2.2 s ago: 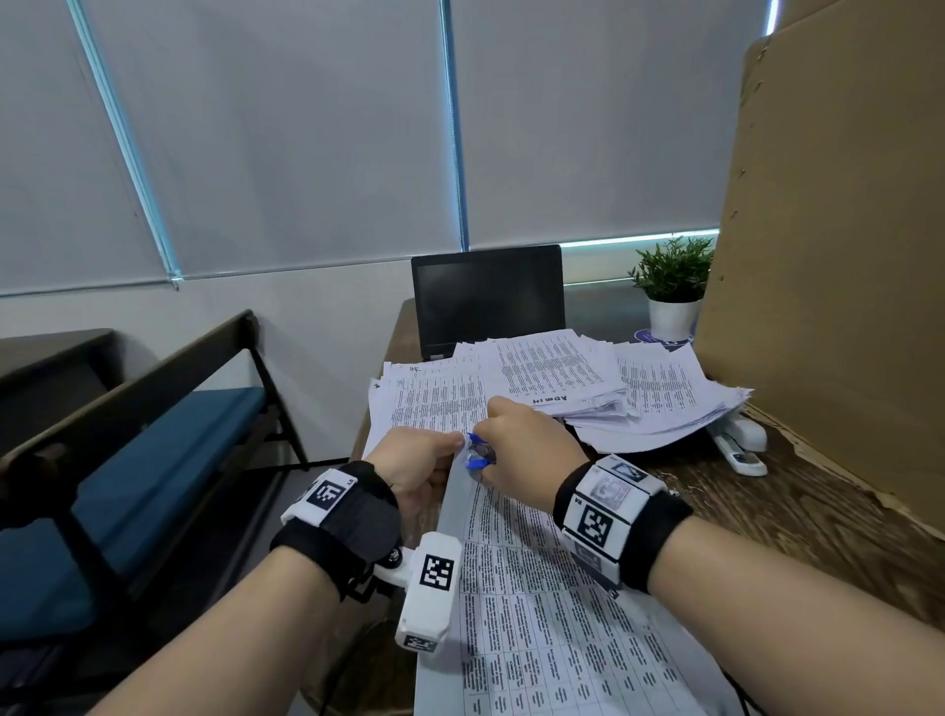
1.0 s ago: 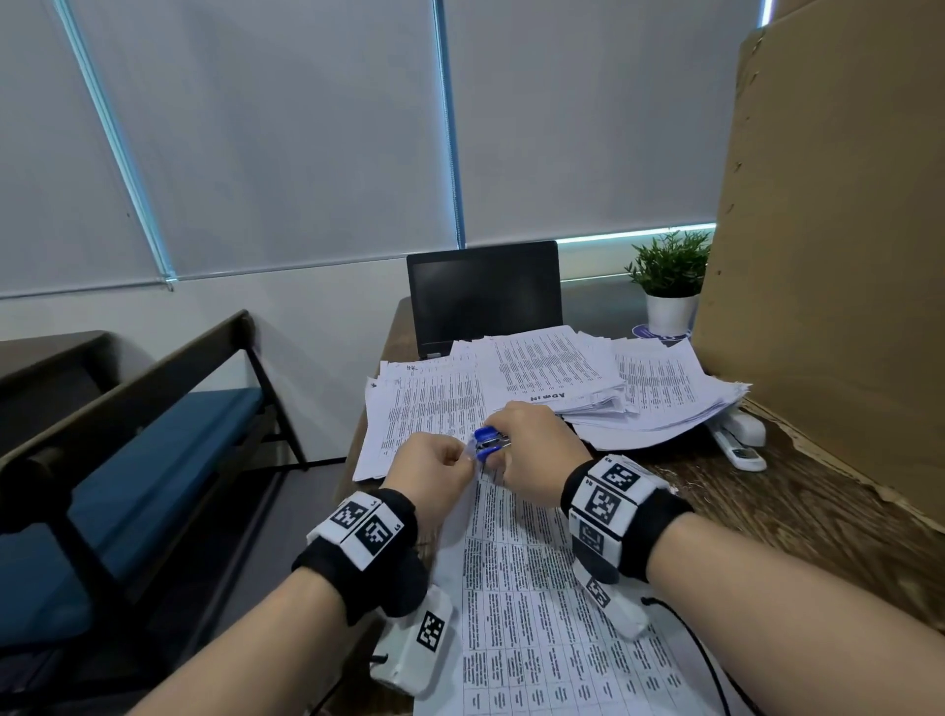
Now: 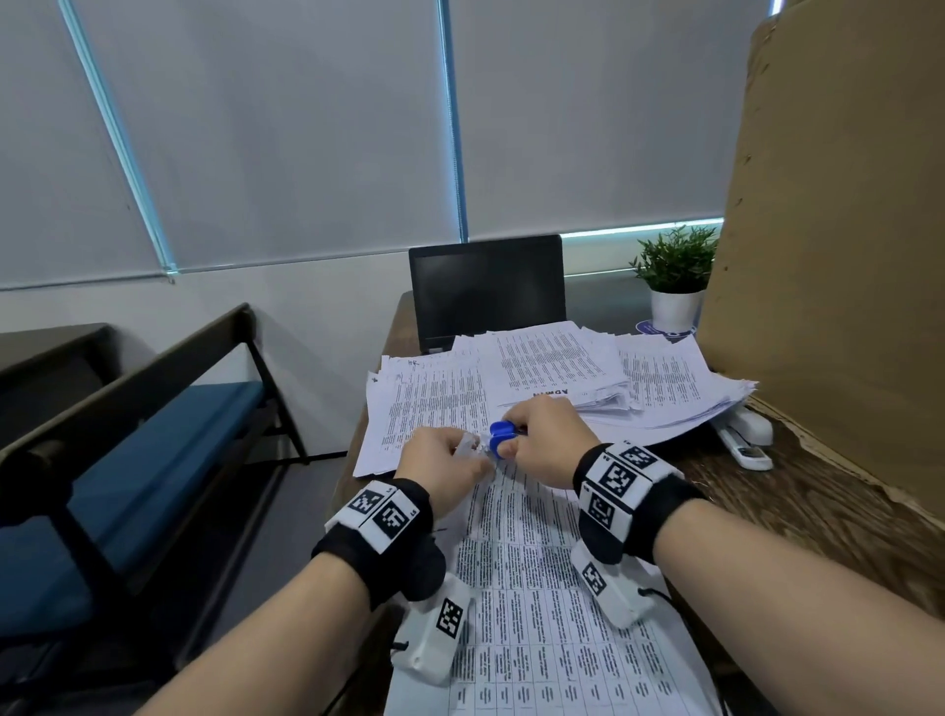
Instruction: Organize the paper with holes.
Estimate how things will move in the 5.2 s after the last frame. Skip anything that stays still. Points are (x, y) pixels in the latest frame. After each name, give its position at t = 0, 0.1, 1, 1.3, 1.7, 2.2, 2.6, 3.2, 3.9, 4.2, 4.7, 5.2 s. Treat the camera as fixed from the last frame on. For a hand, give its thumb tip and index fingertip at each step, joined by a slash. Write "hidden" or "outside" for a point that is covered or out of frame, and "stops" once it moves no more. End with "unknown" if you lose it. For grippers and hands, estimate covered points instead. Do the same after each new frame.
blue staple remover: (502, 437) (501, 437) (504, 444) (497, 446) (493, 441) (570, 449) (683, 495) (665, 489) stops
stapled sheaf of printed papers: (534, 588) (536, 590) (538, 590) (531, 590) (528, 586) (550, 592) (560, 588) (534, 548) (485, 419) (446, 367) (433, 394) (402, 370)
left hand: (485, 459)/(468, 476) (490, 452)/(463, 471) (488, 435)/(485, 446) (477, 436)/(480, 453) (475, 435)/(481, 452) (480, 445)/(452, 458) (445, 466)/(453, 450) (432, 426)/(425, 409) (398, 458)/(401, 461) (383, 422)/(388, 425) (374, 450)/(371, 451) (459, 505)/(441, 514)
right hand: (500, 446)/(506, 450) (499, 446)/(505, 451) (498, 452)/(503, 455) (495, 452)/(496, 454) (492, 447)/(493, 450) (575, 452)/(582, 455) (688, 515)/(697, 490) (642, 466)/(621, 422) (553, 381)/(553, 364) (536, 419)/(528, 409) (517, 421)/(512, 403) (564, 514)/(580, 501)

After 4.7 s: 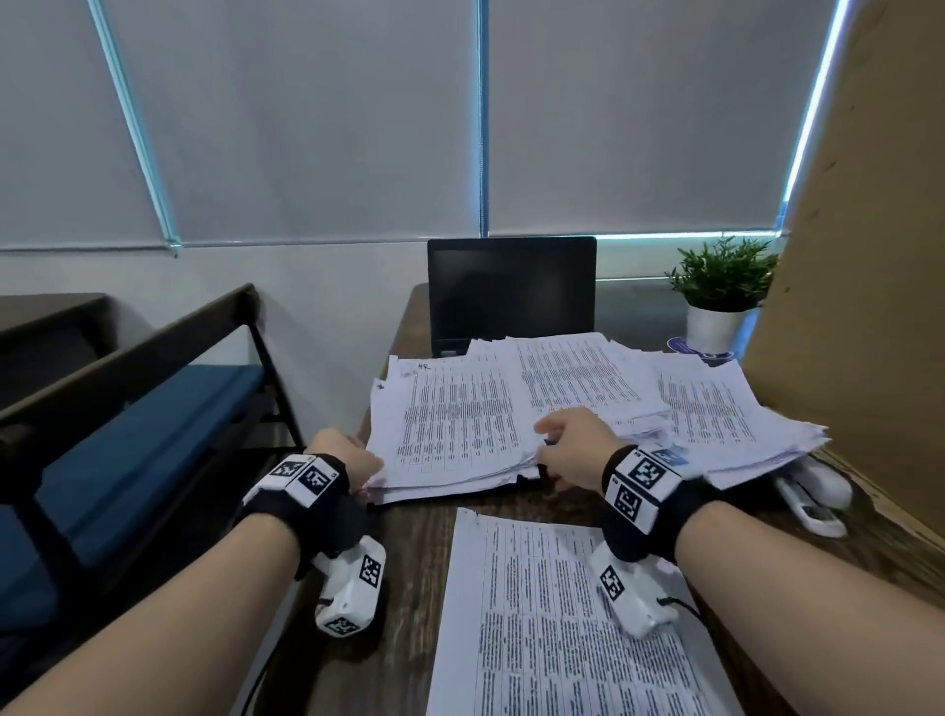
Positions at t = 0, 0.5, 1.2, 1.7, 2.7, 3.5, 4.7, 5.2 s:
stapled sheaf of printed papers: (450, 421) (418, 396) (418, 396) (418, 396) hidden hidden hidden hidden
printed paper sheaf with holes: (569, 620) (559, 622) (525, 516) (522, 385) (456, 428) (457, 434) (499, 426) (507, 431)
left hand: (373, 469)/(370, 470) (472, 555)/(449, 562) (435, 455)/(434, 445) (484, 460)/(467, 458) (410, 451)/(389, 454) (393, 448)/(375, 438) (459, 374)/(425, 344) (452, 340)/(377, 277)
right hand: (543, 451)/(537, 428) (599, 579)/(615, 559) (616, 530)/(621, 501) (623, 439)/(618, 428) (529, 424)/(534, 420) (530, 451)/(525, 425) (552, 362)/(561, 333) (575, 368)/(576, 333)

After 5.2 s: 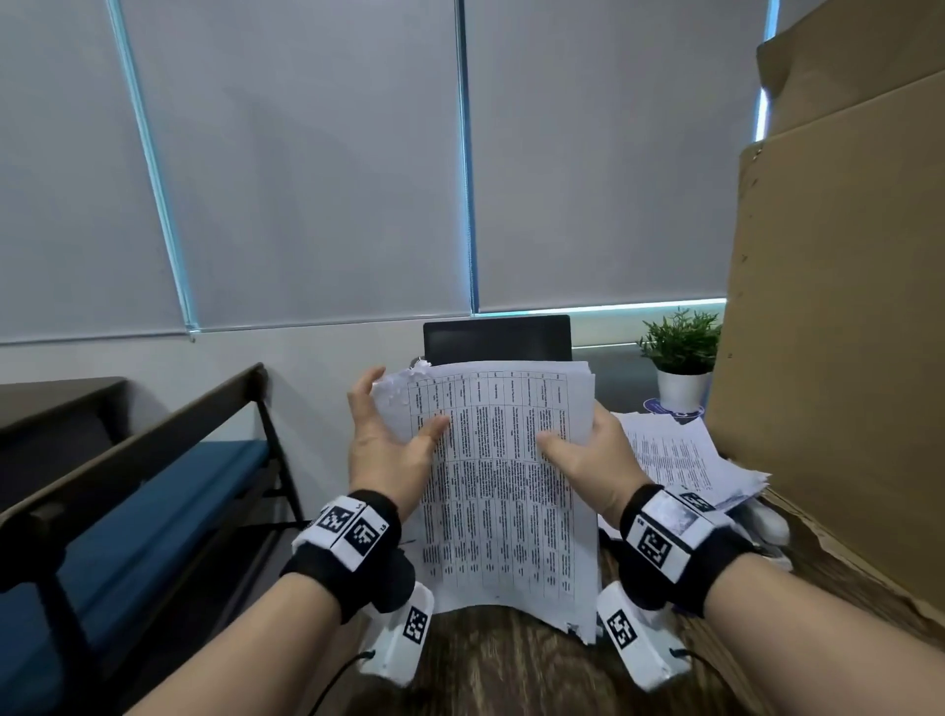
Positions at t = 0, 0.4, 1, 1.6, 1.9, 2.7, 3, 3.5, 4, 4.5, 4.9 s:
printed paper sheaf with holes: (495, 490) (492, 487) (494, 487) (507, 494) (524, 480) (511, 483) (523, 480) (517, 488) (515, 488) (523, 483) (511, 503)
left hand: (441, 413)/(384, 368) (439, 407)/(431, 362) (439, 395)/(419, 382) (426, 394)/(411, 405) (441, 398)/(433, 376) (469, 388)/(444, 389) (480, 399)/(456, 388) (456, 360)/(445, 384) (421, 393)/(426, 389) (446, 413)/(435, 406) (442, 466)/(427, 449)
right hand: (537, 432)/(536, 404) (533, 430)/(531, 411) (539, 431)/(536, 414) (554, 433)/(552, 412) (579, 419)/(575, 398) (568, 450)/(566, 426) (587, 441)/(581, 420) (585, 434)/(575, 414) (583, 433)/(574, 415) (589, 421)/(585, 404) (581, 500)/(568, 458)

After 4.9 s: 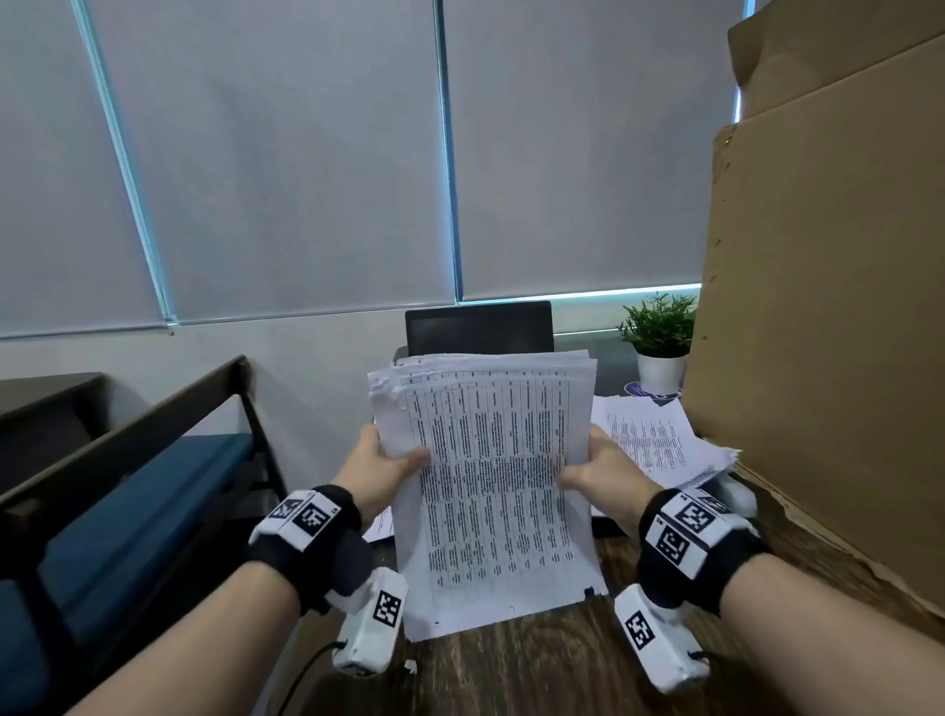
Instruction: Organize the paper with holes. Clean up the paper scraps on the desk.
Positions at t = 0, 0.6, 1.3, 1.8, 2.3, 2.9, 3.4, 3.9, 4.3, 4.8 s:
blue staple remover: hidden hidden hidden hidden hidden hidden (658, 561) (662, 561) (652, 543) (769, 534)
printed paper sheaf with holes: (492, 484) (485, 448) (419, 439) (416, 469) stops
paper scraps and staples: (411, 666) (411, 666) (411, 666) (411, 666) (424, 663) (666, 575) stops
left hand: (423, 450)/(408, 434) (435, 457)/(414, 439) (350, 464)/(338, 470) (332, 508)/(335, 518) (421, 653)/(351, 567) (509, 584)/(488, 559) (482, 600)/(421, 544) (609, 595)/(591, 557) (529, 675)/(498, 550) (638, 618)/(577, 541)
right hand: (558, 479)/(546, 439) (541, 488)/(545, 444) (494, 447)/(488, 447) (495, 469)/(491, 468) (551, 550)/(545, 548) (636, 575)/(624, 579) (680, 539)/(675, 559) (663, 582)/(651, 535) (647, 540)/(652, 511) (763, 529)/(780, 525)

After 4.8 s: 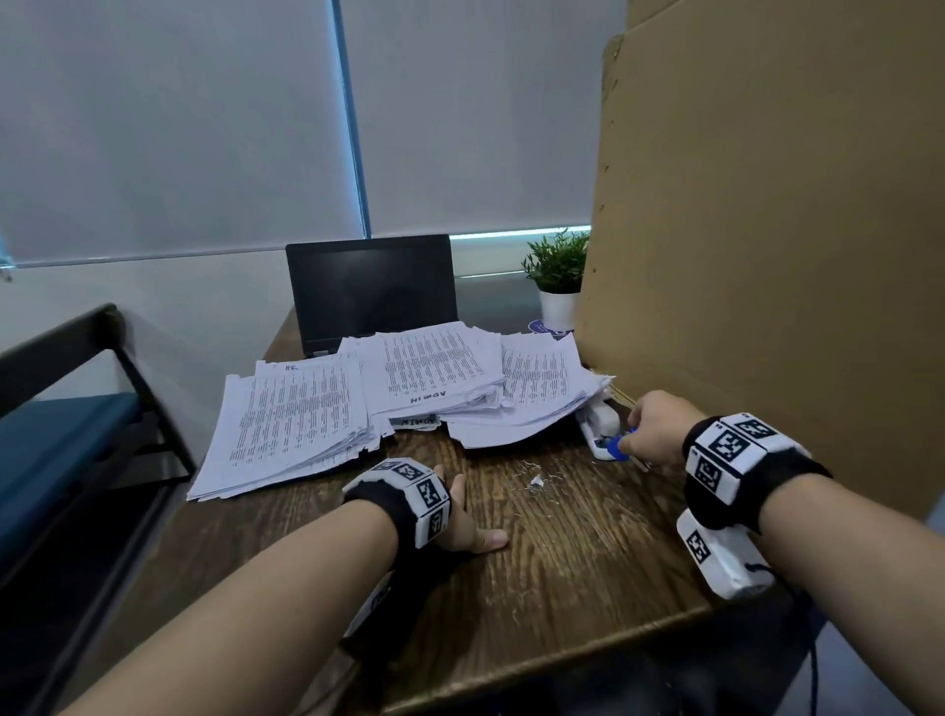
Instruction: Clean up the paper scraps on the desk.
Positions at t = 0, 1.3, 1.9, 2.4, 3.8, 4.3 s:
left hand: (502, 538)/(456, 472) (471, 480)/(447, 443) (471, 388)/(469, 400) (477, 445)/(485, 411) (424, 453)/(427, 438) (397, 535)/(397, 472)
right hand: (620, 446)/(636, 441) (595, 467)/(555, 460) (579, 452)/(542, 444) (566, 445)/(551, 452) (583, 481)/(562, 448) (570, 498)/(537, 452)

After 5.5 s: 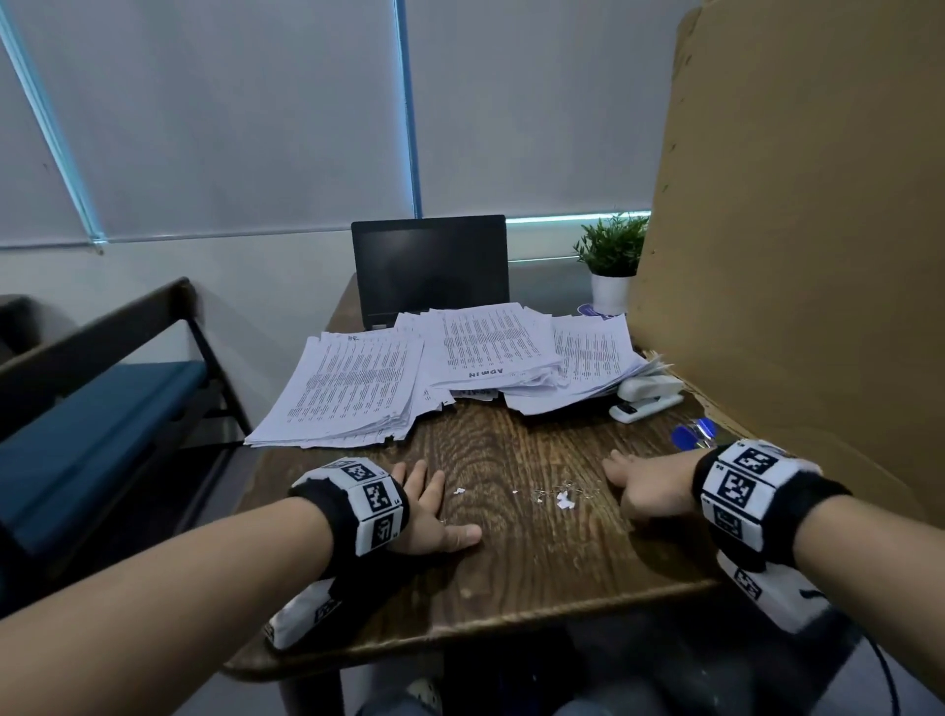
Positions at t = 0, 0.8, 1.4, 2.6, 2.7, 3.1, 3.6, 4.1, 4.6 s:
paper scraps and staples: (561, 499) (561, 499) (561, 499) (561, 499) (561, 499) (561, 499) (569, 558) (572, 543) hidden
left hand: (475, 533)/(436, 472) (518, 541)/(500, 453) (496, 551)/(498, 457) (539, 582)/(530, 471) (536, 560)/(535, 456) (511, 528)/(530, 438) (511, 494)/(511, 446) (480, 501)/(486, 512) (539, 623)/(573, 661)
right hand: (635, 504)/(612, 452) (671, 515)/(644, 461) (643, 479)/(616, 453) (644, 529)/(668, 488) (613, 509)/(627, 476) (597, 472)/(617, 448) (564, 508)/(567, 472) (543, 522)/(536, 492) (571, 570)/(552, 553)

